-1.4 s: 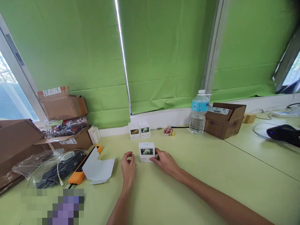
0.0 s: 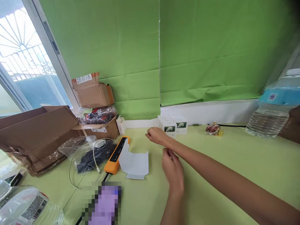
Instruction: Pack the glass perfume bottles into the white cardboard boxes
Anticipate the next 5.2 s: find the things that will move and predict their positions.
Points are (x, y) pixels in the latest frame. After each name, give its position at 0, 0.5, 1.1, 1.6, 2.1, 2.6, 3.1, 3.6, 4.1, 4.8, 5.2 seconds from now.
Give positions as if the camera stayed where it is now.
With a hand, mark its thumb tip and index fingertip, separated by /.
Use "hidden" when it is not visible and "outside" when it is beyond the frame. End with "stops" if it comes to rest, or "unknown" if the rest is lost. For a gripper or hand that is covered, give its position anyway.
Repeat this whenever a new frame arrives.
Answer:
white perfume box with open flap: (121, 125) (119, 125) (135, 128) (196, 149) (205, 154) (209, 159) (214, 159) stops
white folding cardboard insert: (134, 162) (134, 162) (134, 162) (134, 162) (134, 162) (134, 162) (134, 162) (134, 162) (136, 164) (144, 156) (176, 158)
left hand: (171, 151)/(175, 153) (179, 151)/(182, 159) (178, 158)/(181, 160) (181, 153)/(180, 154) unknown
right hand: (147, 135)/(150, 138) (121, 131)/(120, 126) (141, 132)/(135, 131) (196, 147)/(187, 140) (205, 171)/(193, 152) (226, 181)/(224, 193) (217, 199)/(223, 210) (214, 201)/(220, 211) (213, 197)/(215, 206) (215, 190)/(221, 205) (227, 199)/(207, 182)

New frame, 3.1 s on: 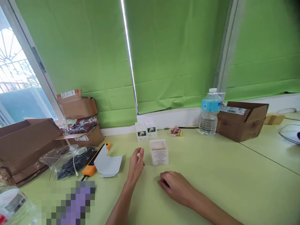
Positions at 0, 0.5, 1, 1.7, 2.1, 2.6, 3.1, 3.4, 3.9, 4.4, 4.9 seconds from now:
white perfume box with open flap: (159, 153) (159, 153) (159, 153) (159, 153) (159, 153) (159, 153) (159, 153) (159, 153) (159, 153) (159, 153) (168, 163)
white folding cardboard insert: (108, 164) (108, 164) (109, 164) (115, 156) (133, 154) (149, 158) (150, 166) (154, 175) (155, 176) (170, 144) (171, 141)
left hand: (143, 151)/(145, 150) (119, 150)/(120, 150) (101, 155)/(97, 152) (104, 153)/(105, 153) (120, 152)/(119, 147) (141, 159)/(142, 155) (145, 162)/(146, 155) (152, 174)/(153, 165) (150, 173)/(154, 166) (153, 157)/(152, 148) (163, 158)/(162, 150)
right hand: (162, 181)/(166, 189) (161, 183)/(164, 190) (160, 180)/(161, 187) (158, 174)/(162, 184) (155, 175)/(150, 168) (160, 167)/(156, 166) (162, 167)/(155, 165) (163, 172)/(157, 167) (163, 173)/(160, 170) (185, 141)/(179, 141) (187, 140)/(181, 138)

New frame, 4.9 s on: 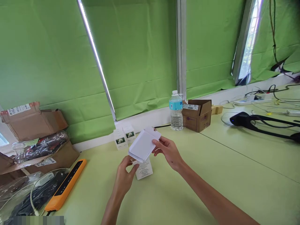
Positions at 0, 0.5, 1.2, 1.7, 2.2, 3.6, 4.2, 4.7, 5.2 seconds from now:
white perfume box with open flap: (143, 167) (144, 171) (143, 170) (144, 170) (141, 166) (130, 160) stops
white folding cardboard insert: (144, 145) (141, 151) (144, 150) (141, 154) (137, 157) (128, 153) stops
left hand: (138, 164)/(137, 156) (139, 170)/(135, 158) (138, 169)/(136, 159) (138, 169)/(136, 162) (136, 168)/(132, 159) (130, 168)/(124, 160) (147, 177)/(145, 185) (144, 175)/(145, 182) (143, 173)/(144, 179)
right hand: (154, 142)/(151, 140) (150, 147)/(147, 143) (151, 147)/(149, 137) (150, 151)/(146, 139) (147, 156)/(143, 155) unknown

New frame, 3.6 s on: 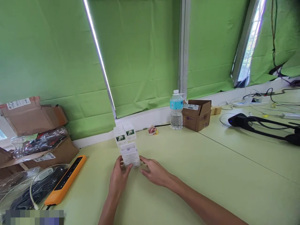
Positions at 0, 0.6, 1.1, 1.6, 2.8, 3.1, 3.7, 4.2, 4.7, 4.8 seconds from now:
pink glass perfume bottle: (152, 130) (152, 130) (151, 131) (150, 129) (150, 157) (147, 166) (146, 165) (144, 167) stops
gold perfume cap: (157, 132) (157, 132) (156, 133) hidden (156, 159) (154, 169) (156, 170) (158, 164) (158, 164) hidden
small gold spray nozzle: hidden hidden hidden hidden hidden hidden hidden (153, 173) (152, 167) (152, 166)
left hand: (130, 164)/(124, 156) (147, 173)/(145, 181) (144, 171)/(145, 177) (143, 169)/(144, 175) (143, 167)/(143, 173) (146, 169)/(144, 168) (146, 171)/(145, 165) (144, 173)/(144, 167) (146, 172)/(146, 166) (146, 172)/(146, 166)

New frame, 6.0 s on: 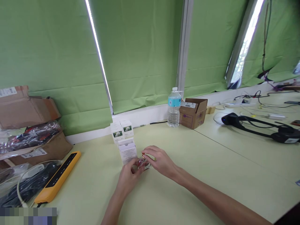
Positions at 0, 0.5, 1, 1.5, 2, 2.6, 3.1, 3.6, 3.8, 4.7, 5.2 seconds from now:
gold perfume cap: (156, 160) (156, 160) (156, 160) (156, 160) (156, 160) (156, 160) (156, 160) (156, 160) (156, 160) (146, 150) (143, 155)
right hand: (146, 155)/(142, 155) (147, 159)/(142, 156) (149, 159)/(142, 155) (148, 160)/(142, 155) (147, 159)/(144, 158) (144, 157)/(142, 159) (145, 156)/(143, 158) (144, 156)/(142, 149) (152, 148)/(150, 150) (147, 151)/(145, 147) (147, 156)/(142, 153)

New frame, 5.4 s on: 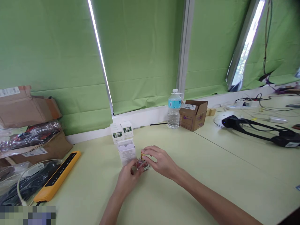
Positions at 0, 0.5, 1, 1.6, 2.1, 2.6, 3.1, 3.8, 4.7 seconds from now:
white perfume box with open flap: (127, 153) (127, 153) (127, 153) (132, 155) (138, 157) stops
white folding cardboard insert: (127, 147) (127, 147) (127, 147) (132, 150) (138, 156) (139, 157) stops
pink glass perfume bottle: (143, 164) (143, 165) (143, 164) (145, 152) (146, 154) (144, 158) (144, 160) (141, 159) (140, 159)
gold perfume cap: (142, 156) (143, 157) (143, 156) (153, 146) (155, 154) (153, 157) (152, 159) (146, 157) (145, 158)
left hand: (142, 168)/(143, 165) (142, 168)/(144, 165) (125, 156)/(121, 157) (131, 159)/(130, 151) (137, 163)/(136, 155) (138, 163)/(136, 155) (137, 165)/(137, 156) stops
right hand: (145, 158)/(141, 154) (145, 161)/(141, 155) (144, 165)/(146, 163) (150, 155)/(150, 150) (154, 160)/(150, 149) (152, 162)/(147, 152) (151, 164)/(147, 157) (150, 162)/(143, 156) (146, 166)/(144, 162)

